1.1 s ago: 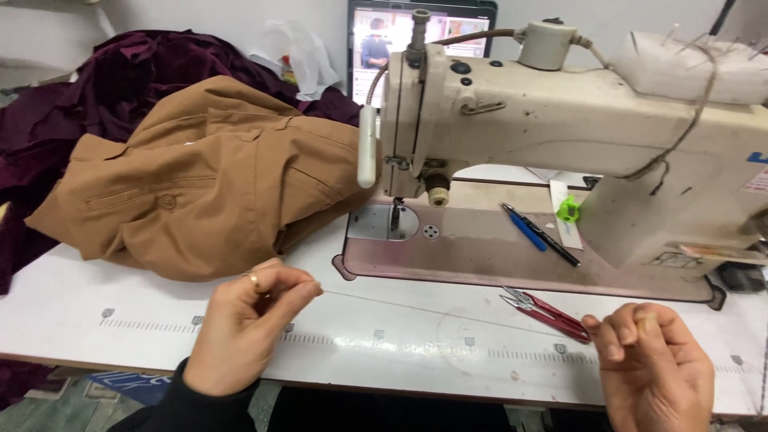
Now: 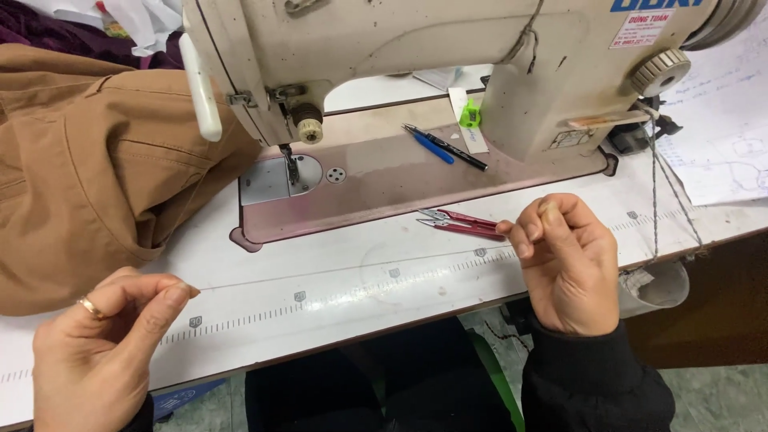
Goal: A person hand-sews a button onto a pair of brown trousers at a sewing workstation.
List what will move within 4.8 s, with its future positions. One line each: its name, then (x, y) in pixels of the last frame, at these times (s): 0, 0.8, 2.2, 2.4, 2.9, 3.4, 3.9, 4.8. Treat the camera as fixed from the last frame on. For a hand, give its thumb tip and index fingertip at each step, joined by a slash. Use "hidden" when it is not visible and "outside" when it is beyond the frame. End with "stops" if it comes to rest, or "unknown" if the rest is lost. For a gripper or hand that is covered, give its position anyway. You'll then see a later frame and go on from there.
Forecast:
thin light-brown sewing thread: (354, 266) (382, 261) (395, 233) (392, 227) (379, 218) (403, 231) (406, 245) (402, 236)
left hand: (182, 293)/(185, 294) (215, 269)/(218, 281) (224, 213)/(217, 211) (337, 251)/(342, 259) (308, 239)/(305, 240) (349, 250)/(350, 253) (392, 249)/(400, 231) (319, 223)/(339, 254)
right hand: (547, 213)/(541, 219) (569, 204)/(572, 189) (409, 235)/(412, 240) (403, 228)/(409, 234) (413, 220)/(417, 225) (433, 222)/(435, 229) (417, 239)/(422, 246) (423, 243)/(422, 245)

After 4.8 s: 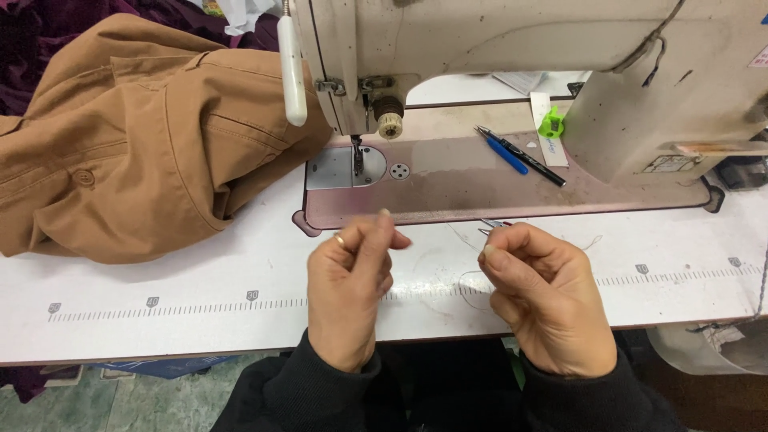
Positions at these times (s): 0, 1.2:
thin light-brown sewing thread: (470, 245) (464, 261)
left hand: (386, 218)/(401, 253) (455, 249)/(455, 243)
right hand: (491, 255)/(489, 258) (478, 263)/(482, 274)

